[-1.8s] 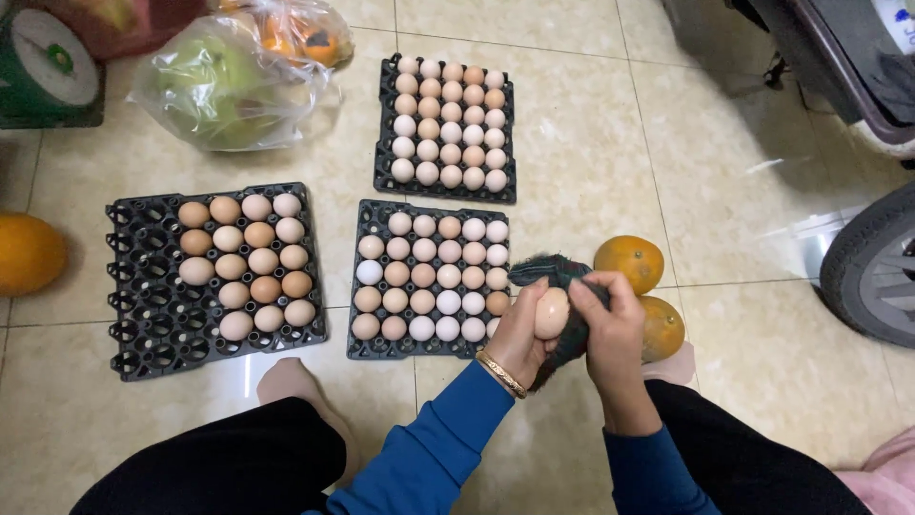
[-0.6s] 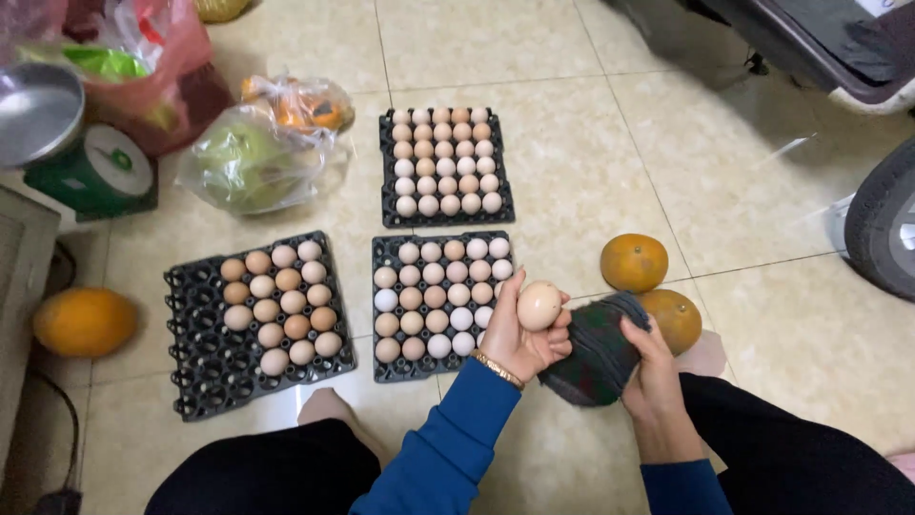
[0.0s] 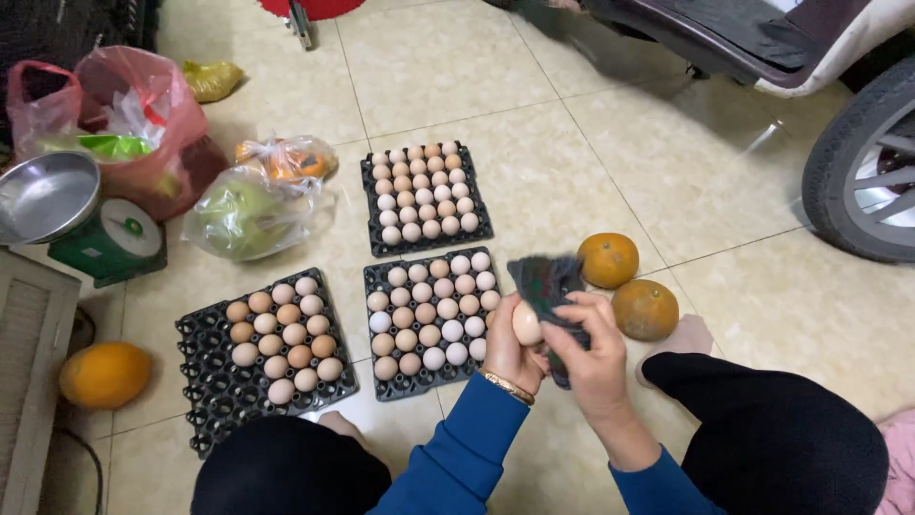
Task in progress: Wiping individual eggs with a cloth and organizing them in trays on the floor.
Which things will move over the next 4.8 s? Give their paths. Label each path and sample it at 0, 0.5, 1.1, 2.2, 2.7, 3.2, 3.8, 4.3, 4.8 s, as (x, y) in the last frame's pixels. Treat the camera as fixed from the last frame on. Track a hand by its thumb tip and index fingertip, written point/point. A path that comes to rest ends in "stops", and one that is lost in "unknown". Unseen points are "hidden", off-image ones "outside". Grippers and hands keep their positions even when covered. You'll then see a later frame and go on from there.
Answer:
dark green cloth: (553, 300) (539, 309) (562, 322) (539, 296) (551, 313) (546, 308) (521, 297) (531, 299) (546, 313)
right hand: (551, 315)/(563, 308) (535, 315)/(545, 310) (560, 289)/(566, 281) (536, 305)/(550, 299) (542, 305)/(552, 303) (536, 299)/(548, 297) (526, 317)/(542, 299) (535, 309)/(552, 302) (538, 301)/(548, 287)

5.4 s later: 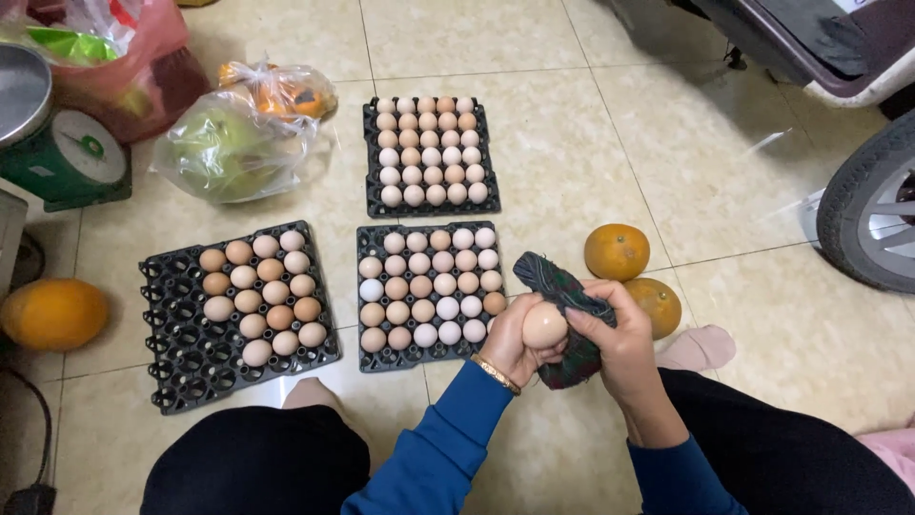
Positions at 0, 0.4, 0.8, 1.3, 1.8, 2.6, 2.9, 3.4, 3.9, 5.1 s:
dark green cloth: (572, 318) (573, 317) (576, 318) (575, 315) (575, 316) (565, 301) (581, 312) (596, 273) (565, 305) (552, 299)
left hand: (542, 289)/(556, 312) (543, 286)/(556, 311) (546, 289)/(561, 314) (550, 288)/(561, 312) (550, 290)/(557, 311) (551, 287)/(562, 308) (549, 285)/(563, 313) (539, 283)/(556, 303) (537, 282)/(551, 299) (534, 284)/(540, 302)
right hand: (566, 311)/(579, 306) (567, 319)/(582, 302) (566, 326)/(587, 308) (565, 327)/(587, 310) (569, 323)/(589, 309) (568, 319)/(588, 313) (580, 311)/(598, 303) (572, 298)/(606, 258) (577, 282)/(579, 281) (546, 299)/(565, 281)

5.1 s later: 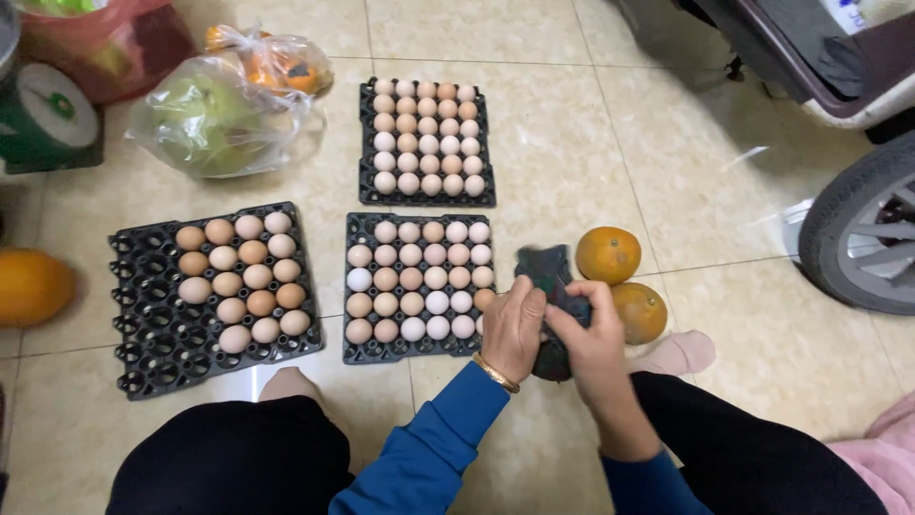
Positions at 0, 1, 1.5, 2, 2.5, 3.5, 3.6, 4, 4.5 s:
light brown egg: hidden (527, 299) (524, 306) (540, 305) (545, 304) (540, 305) stops
dark green cloth: (553, 303) (588, 323) (545, 283) (572, 287) (589, 295) (570, 300) (542, 281) (540, 286) (555, 294)
left hand: (537, 287)/(541, 305) (515, 264)/(537, 282) (522, 270)/(544, 282) (517, 273)/(548, 283) (522, 267)/(560, 284) (525, 267)/(546, 286) (521, 262)/(544, 272) (526, 263)/(546, 272) (532, 271)/(546, 279)
right hand: (548, 303)/(568, 285) (623, 287)/(622, 278) (532, 295)/(560, 284) (569, 299)/(587, 268) (592, 279)/(598, 266) (565, 278)/(567, 270) (548, 311)/(553, 287) (533, 307)/(542, 292) (549, 285)/(562, 284)

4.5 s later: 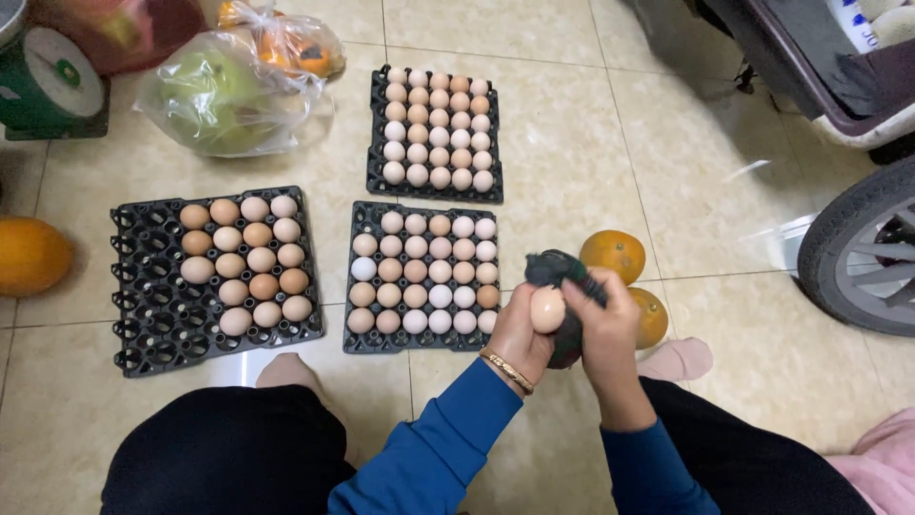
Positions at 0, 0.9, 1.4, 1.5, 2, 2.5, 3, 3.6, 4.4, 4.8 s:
light brown egg: (546, 308) (551, 312) (545, 319) (554, 313) (551, 309) (539, 315) (555, 314) (557, 315) stops
dark green cloth: (566, 298) (573, 299) (568, 294) (577, 298) (608, 303) (563, 294) (576, 295) (578, 297) (590, 305) (587, 300)
left hand: (544, 273)/(557, 282) (542, 283)/(554, 289) (544, 280)/(559, 290) (549, 280)/(560, 286) (541, 277)/(557, 293) (537, 285)/(547, 293) (546, 289)/(554, 294) (548, 287)/(557, 295) (543, 276)/(572, 293) (557, 278)/(570, 297)
right hand: (561, 288)/(574, 287) (564, 288)/(580, 281) (559, 305)/(576, 301) (569, 291)/(585, 285) (618, 277)/(621, 285) (562, 303)/(575, 298) (573, 292)/(589, 294) (575, 291)/(589, 297) (594, 279)/(605, 277) (585, 286)/(603, 281)

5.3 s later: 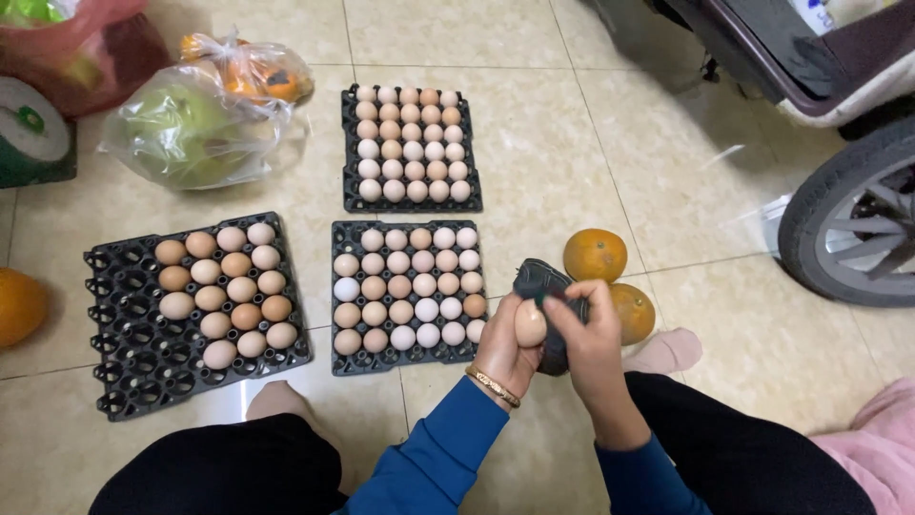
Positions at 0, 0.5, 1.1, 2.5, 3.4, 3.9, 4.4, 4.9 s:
dark green cloth: (552, 303) (550, 301) (546, 300) (556, 298) (553, 301) (565, 300) (570, 307) (593, 315)
right hand: (548, 296)/(568, 294) (549, 300)/(570, 296) (546, 304)/(568, 303) (550, 284)/(567, 273) (547, 318)/(549, 295) (552, 314)/(567, 296) (559, 312)/(580, 297) (594, 295)/(614, 284)

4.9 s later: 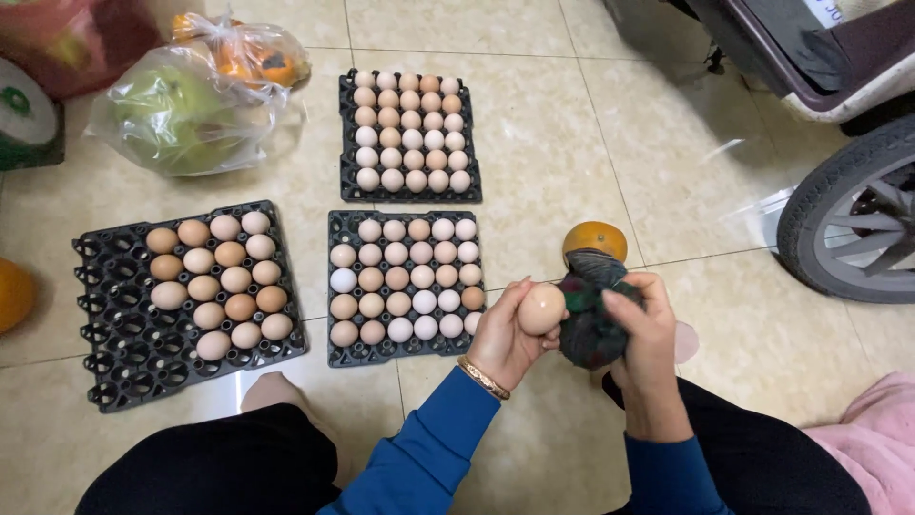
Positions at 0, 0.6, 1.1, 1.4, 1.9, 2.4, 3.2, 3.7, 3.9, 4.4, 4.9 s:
light brown egg: (540, 308) (539, 313) (534, 310) (533, 318) (537, 321) (536, 323) (535, 318) (539, 326) stops
dark green cloth: (595, 312) (584, 314) (562, 309) (565, 311) (570, 321) (569, 326) (563, 317) (568, 323) (567, 327) (574, 335) (573, 333)
left hand: (528, 279)/(541, 287) (527, 272)/(541, 293) (527, 275)/(534, 297) (530, 280)/(535, 301) (536, 281)/(540, 299) (539, 284)/(537, 302) (539, 285)/(540, 300) (542, 289)/(541, 306) (544, 292)/(543, 309) (550, 298)/(549, 319) (547, 295)/(547, 311)
right hand: (596, 292)/(617, 281) (588, 293)/(609, 282) (554, 291)/(569, 283) (552, 299)/(572, 286) (559, 320)/(575, 295) (560, 327)/(573, 305) (554, 321)/(571, 306) (562, 324)/(578, 308) (557, 335)/(571, 319) (566, 336)/(581, 322) (564, 341)/(581, 326)

